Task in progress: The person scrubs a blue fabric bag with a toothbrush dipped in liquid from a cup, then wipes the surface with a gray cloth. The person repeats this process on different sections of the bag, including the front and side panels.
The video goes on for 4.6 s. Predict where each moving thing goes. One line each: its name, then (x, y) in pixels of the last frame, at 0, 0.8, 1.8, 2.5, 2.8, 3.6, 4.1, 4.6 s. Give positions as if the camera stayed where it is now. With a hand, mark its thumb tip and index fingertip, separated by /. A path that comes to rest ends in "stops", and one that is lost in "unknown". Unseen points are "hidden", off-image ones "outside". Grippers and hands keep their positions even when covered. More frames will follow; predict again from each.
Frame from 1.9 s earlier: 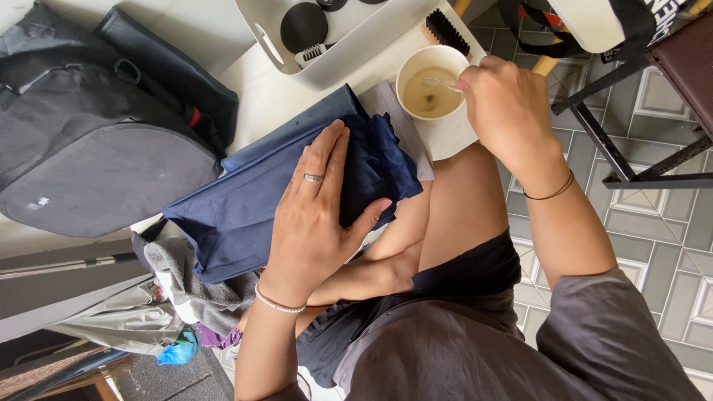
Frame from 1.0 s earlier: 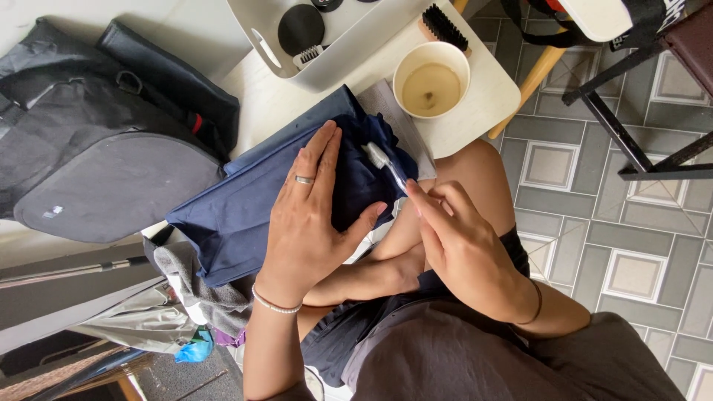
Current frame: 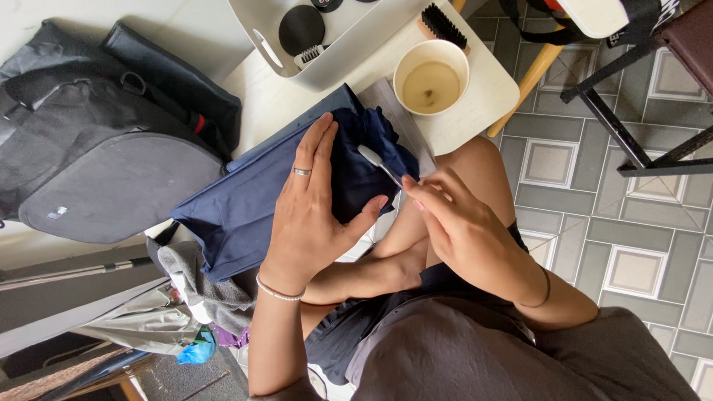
navy blue fabric bag: (286, 182) (282, 184) (283, 183) (284, 183) (283, 184) (279, 188) (264, 193) (275, 203)
clear toothbrush: (389, 173) (408, 198) (390, 190) (387, 177) (397, 170) (380, 137) (382, 157) (290, 180)
left hand: (384, 196)/(337, 126) (376, 196)/(337, 124) (352, 207)/(338, 122) (347, 181)/(339, 123) (351, 188)/(338, 125) (354, 191)/(338, 123) (330, 190)/(312, 140) (199, 272)/(190, 250)
right hand: (422, 205)/(401, 180) (439, 236)/(418, 207) (423, 207)/(405, 194) (426, 170)/(405, 174) (440, 185)/(418, 169) (399, 172)/(389, 154) (410, 184)/(398, 171) (329, 184)/(303, 178)

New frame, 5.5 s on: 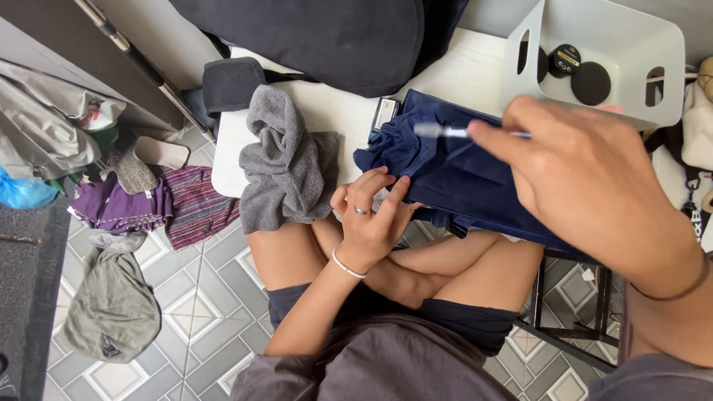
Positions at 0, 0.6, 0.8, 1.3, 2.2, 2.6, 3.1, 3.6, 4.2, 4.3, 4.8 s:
navy blue fabric bag: (474, 167) (485, 170) (503, 168) (536, 170) (571, 175) (544, 174) (501, 158) (522, 174) (513, 171) (505, 157) (517, 169)
clear toothbrush: (459, 133) (511, 107) (660, 153) outside outside (677, 145) (699, 146) (656, 135) (667, 138) (665, 138) (678, 140)
gray cloth: (286, 165) (286, 165) (286, 165) (283, 133) (544, 177) (442, 164) (554, 164) (457, 166) (457, 157) (494, 164) (429, 152)
left hand: (419, 196)/(406, 179) (416, 193)/(401, 184) (431, 196)/(404, 171) (288, 167)/(277, 140) (575, 217)/(551, 181) (480, 170)/(449, 155) (615, 223)/(596, 201) (498, 218)/(472, 192) (560, 211)/(546, 188) (596, 224)/(590, 198) (461, 223)/(460, 169)
right hand: (533, 143)/(481, 130) (529, 153)/(534, 111) (632, 178)/(644, 183) (688, 195)/(686, 195) (691, 184)/(676, 177) (642, 164)/(650, 174) (640, 162)/(661, 174) (622, 145)/(629, 161) (635, 144)/(637, 158) (631, 149)/(637, 158) (628, 146)/(648, 161)

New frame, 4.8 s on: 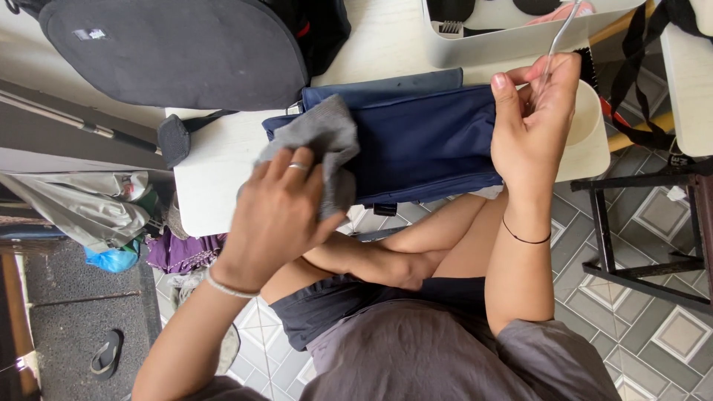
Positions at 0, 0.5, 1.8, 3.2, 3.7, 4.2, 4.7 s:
navy blue fabric bag: (396, 139) (388, 142) (396, 154) (412, 148) (424, 142) (431, 139) (425, 131)
clear toothbrush: (555, 45) (550, 35) (598, 54) (612, 152) (616, 126) (550, 119) (597, 107)
gray cloth: (321, 147) (287, 147) (227, 182) stops
left hand: (350, 213)/(327, 162) (283, 183)/(266, 170) (289, 134)/(295, 133) (496, 182)/(540, 129) (491, 185)/(519, 173) (564, 182)/(537, 155) (552, 187)/(545, 142)
right hand: (503, 73)/(531, 82) (505, 68)/(524, 79) (539, 84)/(555, 102) (532, 165)/(563, 179) (624, 145)/(624, 130) (582, 143)/(570, 145) (616, 119)/(607, 117)

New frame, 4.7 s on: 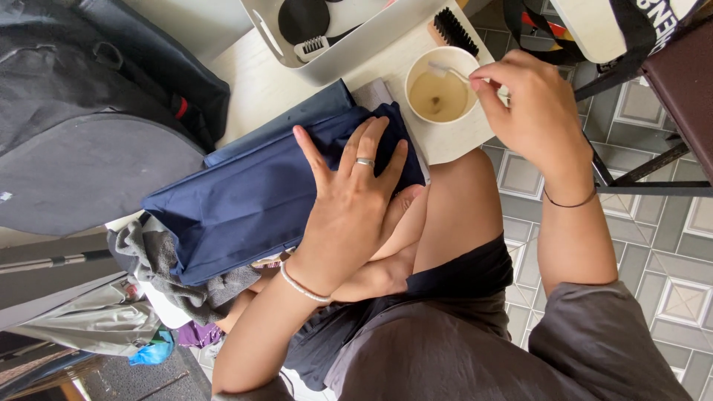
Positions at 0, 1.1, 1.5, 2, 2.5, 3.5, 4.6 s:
clear toothbrush: (458, 76) (410, 157) (409, 154) (396, 128) (407, 151) (425, 186) (436, 176)
left hand: (423, 187)/(402, 144) (368, 173)/(359, 129) (369, 177)/(360, 130) (371, 179)/(363, 130) (367, 177)/(362, 127) (360, 178)/(363, 123) (360, 176)/(362, 124)
right hand: (479, 80)/(473, 81) (441, 189)/(421, 162) (440, 189)/(418, 157) (419, 155)/(404, 131) (449, 176)/(417, 151) (457, 207)/(434, 186) (463, 197)/(446, 176)

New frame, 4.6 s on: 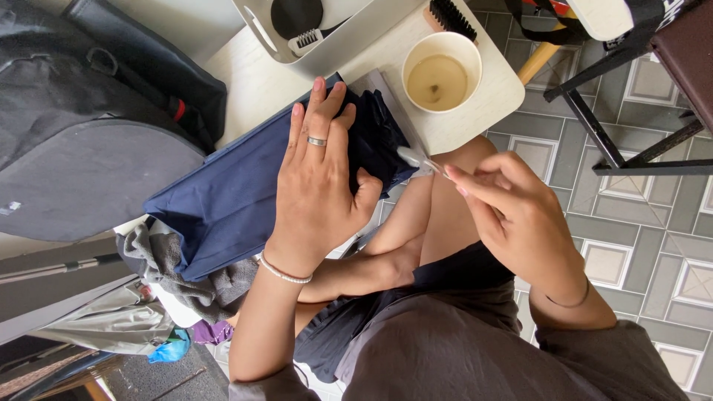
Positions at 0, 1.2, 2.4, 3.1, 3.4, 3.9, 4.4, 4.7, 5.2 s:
navy blue fabric bag: (275, 178) (271, 182) (279, 161) (278, 162) (275, 164) stops
clear toothbrush: (435, 167) (400, 142) (413, 157) (424, 144) (429, 127) (410, 120) (407, 148) stops
left hand: (357, 172)/(356, 119) (357, 176)/(355, 121) (366, 152)/(344, 78) (366, 151)/(340, 80) (361, 152)/(339, 83) (356, 140)/(333, 76) stops
right hand: (463, 188)/(445, 167) (436, 167)/(410, 147) (450, 147)/(429, 151) (435, 162)/(425, 145) (391, 135)/(394, 118) (411, 144)/(410, 116) (419, 153)/(413, 156) (426, 156)/(421, 158) (426, 154)/(425, 155)

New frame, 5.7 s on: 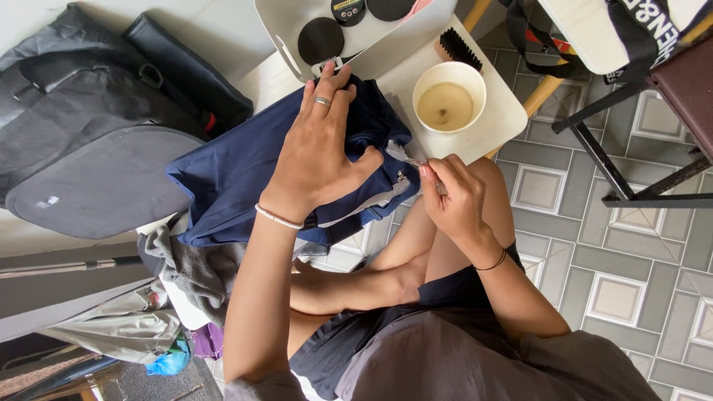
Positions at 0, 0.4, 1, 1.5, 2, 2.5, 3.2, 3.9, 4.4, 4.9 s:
navy blue fabric bag: (294, 167) (294, 167) (290, 173) (291, 172) (295, 173) (291, 173) (291, 177) (292, 201) (311, 221) (313, 216)
clear toothbrush: (413, 162) (425, 153) (424, 156) (427, 163) (421, 160) (417, 181) (412, 169) (465, 143) (438, 115) (434, 163)
left hand: (370, 147)/(357, 95) (370, 148)/(356, 95) (372, 150)/(355, 94) (372, 149)/(356, 96) (374, 150)/(359, 99) (375, 149)/(358, 100) (378, 152)/(359, 101) (392, 213)/(363, 139) (423, 269)/(384, 185) (401, 243)/(390, 227)
right hand: (426, 166)/(426, 169) (436, 163)/(435, 168) (435, 163)/(435, 163) (437, 173)/(436, 173) (432, 169)/(432, 177) (430, 187)/(429, 190) (421, 179)/(418, 186) (429, 164)/(454, 178) (399, 161)/(434, 157) (440, 179)/(446, 188)

